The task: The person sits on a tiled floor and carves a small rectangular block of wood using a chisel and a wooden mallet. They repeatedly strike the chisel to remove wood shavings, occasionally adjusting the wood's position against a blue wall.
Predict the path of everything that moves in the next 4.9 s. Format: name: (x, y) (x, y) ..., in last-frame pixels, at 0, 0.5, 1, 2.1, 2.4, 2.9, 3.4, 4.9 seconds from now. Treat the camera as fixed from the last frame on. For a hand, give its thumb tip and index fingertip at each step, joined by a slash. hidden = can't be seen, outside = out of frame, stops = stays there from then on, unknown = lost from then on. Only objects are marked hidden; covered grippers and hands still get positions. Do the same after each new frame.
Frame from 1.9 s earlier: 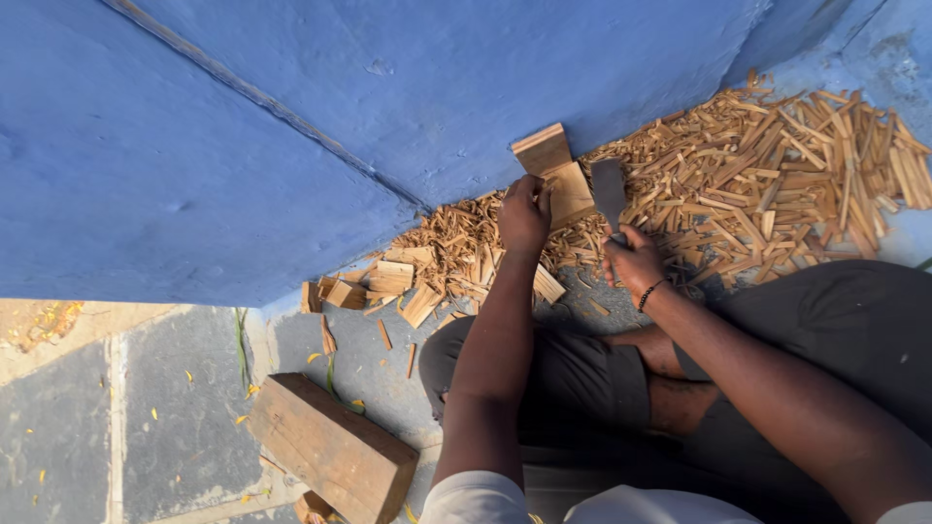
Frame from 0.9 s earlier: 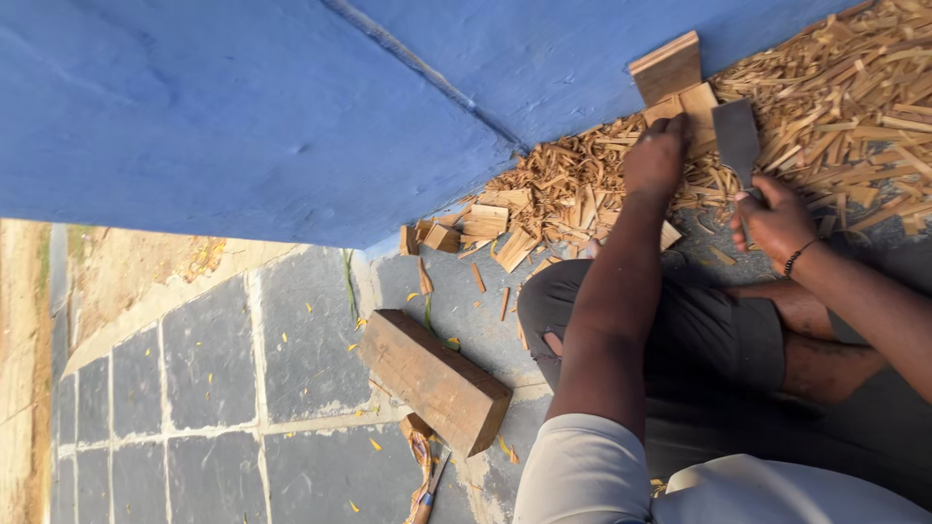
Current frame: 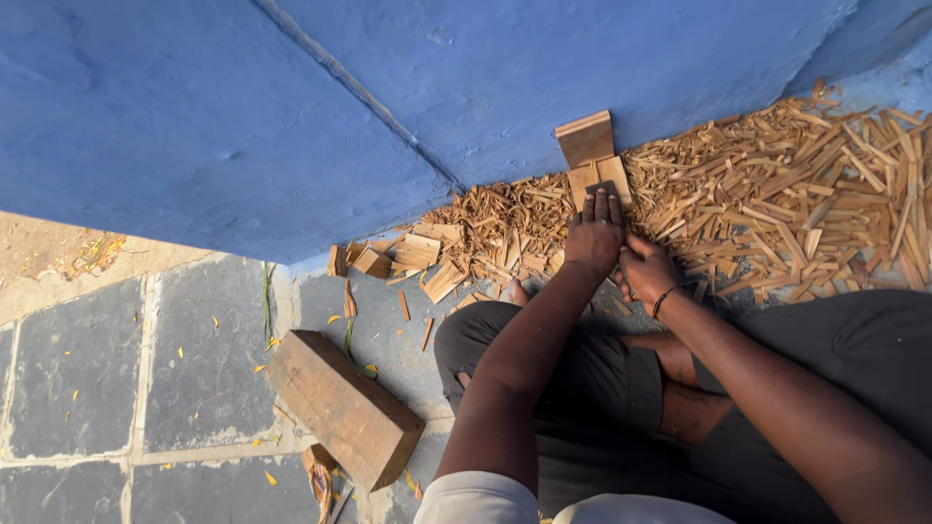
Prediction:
wide-bladed chisel: (607, 210) (613, 208) (616, 208) (643, 218) (634, 223) (632, 226) (614, 226) (623, 218)
left hand: (612, 227)/(609, 195) (614, 228)/(613, 197) (613, 213)/(609, 183) (593, 206)/(597, 199) (599, 201)/(601, 196) (611, 229)/(612, 183) (616, 257)/(616, 212) (617, 231)/(622, 190)
right hand: (620, 251)/(611, 237) (625, 250)/(624, 231) (619, 246)/(612, 234) (642, 247)/(639, 248) (633, 252)/(634, 251) (631, 256)/(641, 237) (624, 266)/(628, 236) (630, 250)/(627, 230)

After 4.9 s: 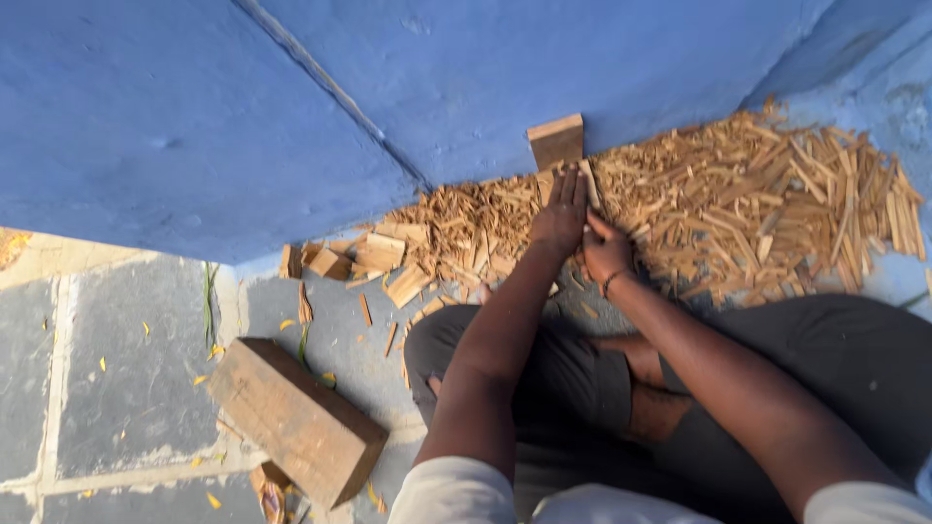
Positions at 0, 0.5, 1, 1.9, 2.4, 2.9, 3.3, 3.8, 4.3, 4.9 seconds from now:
wide-bladed chisel: (580, 198) (607, 187) (667, 149) (619, 173) (606, 183) (605, 186) (595, 190) (584, 196) (593, 199) (575, 195)
thin wooden stick: (559, 163) (559, 163) (551, 153) (584, 142) (552, 162) (555, 152) stops
left hand: (573, 211)/(578, 170) (538, 171)/(532, 140) (567, 172)/(560, 163) (586, 154)/(580, 119) (549, 157)/(555, 161) (557, 176)/(563, 170) (560, 177)/(561, 165) (561, 173)/(560, 169) (575, 217)/(576, 165) (579, 229)/(579, 185)
right hand: (587, 230)/(584, 210) (607, 217)/(616, 190) (673, 180)/(671, 157) (613, 204)/(626, 179) (600, 211)/(614, 188) (596, 215)/(613, 189) (588, 223)/(602, 195) (583, 230)/(594, 203) (588, 231)/(601, 204) (586, 240)/(590, 210)

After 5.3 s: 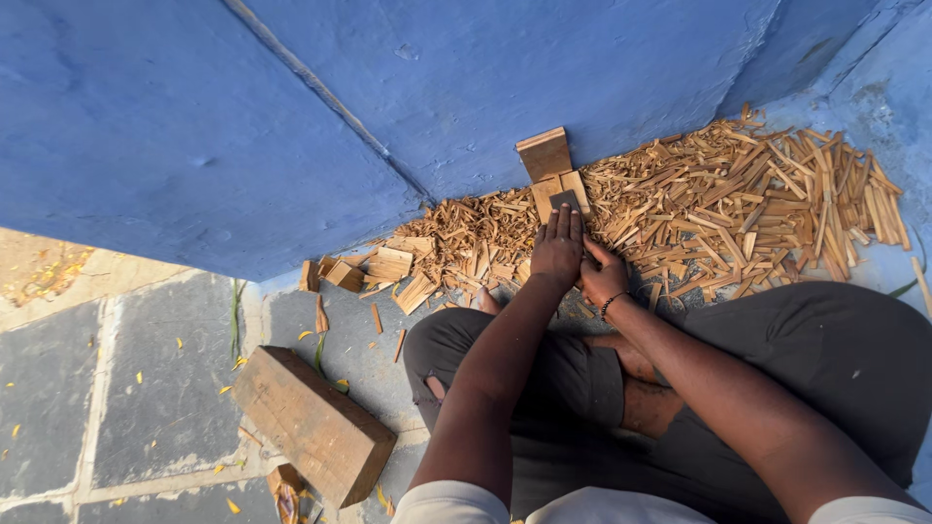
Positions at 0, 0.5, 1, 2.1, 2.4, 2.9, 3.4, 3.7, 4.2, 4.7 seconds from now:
wide-bladed chisel: (569, 217) (567, 214) (566, 217) (596, 214) (603, 211) (630, 208) (607, 227) (612, 232) (668, 226) (681, 237)
thin wooden stick: (561, 183) (561, 183) (561, 183) (551, 187) (551, 194) (550, 194) (558, 217) (573, 243) (563, 248) hidden
left hand: (574, 248)/(573, 212) (571, 238)/(569, 204) (572, 245)/(563, 208) (563, 211)/(557, 202) (548, 205)/(546, 197) (553, 209)/(558, 202) (559, 232)/(547, 203) (566, 247)/(564, 225) (567, 266)/(571, 258) (397, 349)/(386, 324)
right hand: (583, 262)/(586, 236) (583, 255)/(581, 235) (582, 256)/(581, 238) (592, 245)/(603, 223) (600, 238)/(609, 215) (619, 235)/(632, 216) (602, 254)/(615, 228) (610, 258)/(620, 230) (661, 257)/(676, 229) (666, 252)/(682, 234)

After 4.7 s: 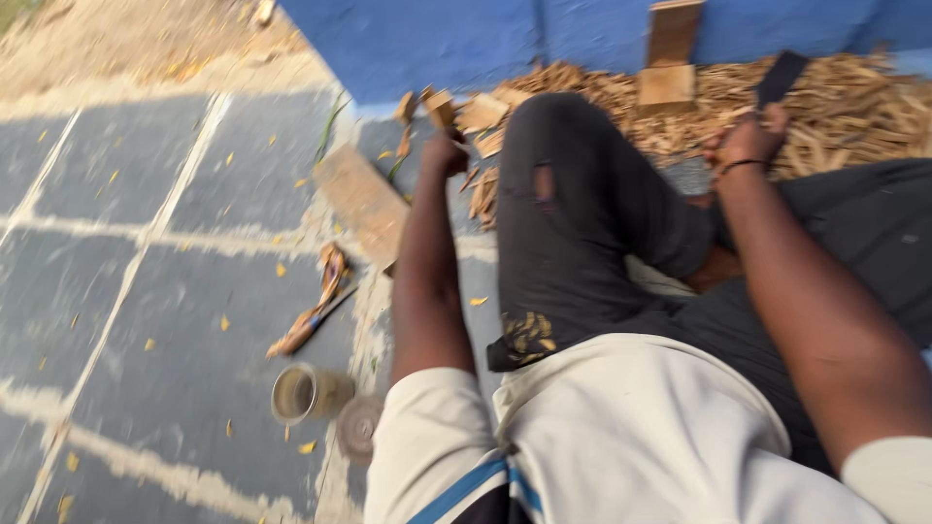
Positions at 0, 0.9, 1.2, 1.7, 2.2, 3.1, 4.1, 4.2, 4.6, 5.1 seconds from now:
wide-bladed chisel: (770, 93) (731, 94) (693, 103) (695, 125) (649, 90) (667, 70) (676, 88) stops
small rectangular wooden strip: hidden hidden hidden hidden hidden (873, 59) outside outside (670, 5) (644, 50)
left hand: (467, 163)/(463, 140) outside (702, 7)/outside (789, 84)/(798, 70) (771, 78)/(784, 67) (852, 78)/(873, 60) outside outside (660, 26)/(666, 21) (636, 76)/(638, 71)
right hand: (750, 105)/(771, 95) (719, 118)/(736, 100) (693, 137)/(703, 107) (720, 164)/(720, 156) (646, 134)/(665, 101) (666, 101)/(681, 71) (671, 112)/(684, 88) (673, 112)/(686, 89) (675, 115)/(688, 96) (675, 121)/(688, 103)

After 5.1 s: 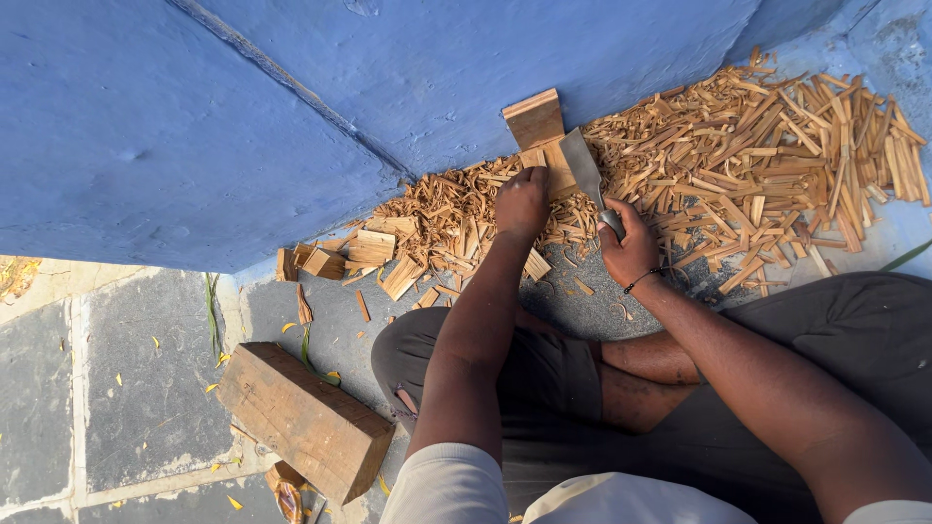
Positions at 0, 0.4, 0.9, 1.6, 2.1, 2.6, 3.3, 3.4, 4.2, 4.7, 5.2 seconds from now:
wide-bladed chisel: (590, 183) (584, 185) (586, 193) (572, 193) (564, 187) (563, 184) (566, 160) (566, 170) (593, 174) (606, 182) (598, 188)
left hand: (542, 185)/(542, 176) (552, 179)/(545, 169) (552, 177)/(547, 166) (583, 237)/(573, 183) (579, 217)/(565, 166) (568, 188)/(565, 156) (563, 197)/(565, 153) (566, 188)/(567, 148) (513, 180)/(516, 164) (554, 177)/(553, 166) (546, 172)/(548, 169)
right hand: (600, 227)/(607, 201) (597, 228)/(602, 204) (594, 233)/(598, 213) (589, 248)/(589, 218) (582, 231)/(578, 212) (577, 224)/(576, 207) (575, 208)/(577, 191) (573, 206)/(574, 189) (594, 205)/(593, 186) (604, 215)/(604, 201) (596, 219)/(598, 207)

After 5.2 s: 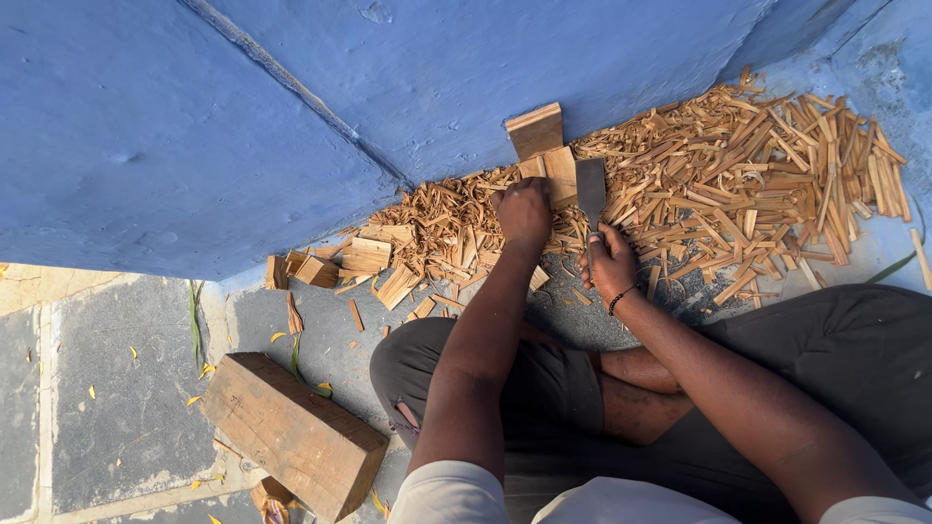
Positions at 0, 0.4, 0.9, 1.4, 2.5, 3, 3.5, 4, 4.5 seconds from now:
wide-bladed chisel: (593, 207) (591, 205) (580, 204) (572, 214) (568, 219) (562, 213) stops
left hand: (542, 191)/(543, 188) (551, 189)/(547, 172) (576, 254)/(578, 194) (581, 240)/(568, 195) (581, 247)/(570, 196) (575, 235)/(562, 194) (566, 227)/(560, 191) (566, 227)/(564, 194) (563, 218)/(561, 186)
right hand: (591, 238)/(592, 225) (590, 237)/(591, 223) (583, 251)/(591, 221) (588, 247)/(587, 223) (586, 255)/(585, 235) (583, 253)/(580, 232) (578, 250)/(576, 233) (576, 251)/(575, 232) (575, 244)/(570, 228)

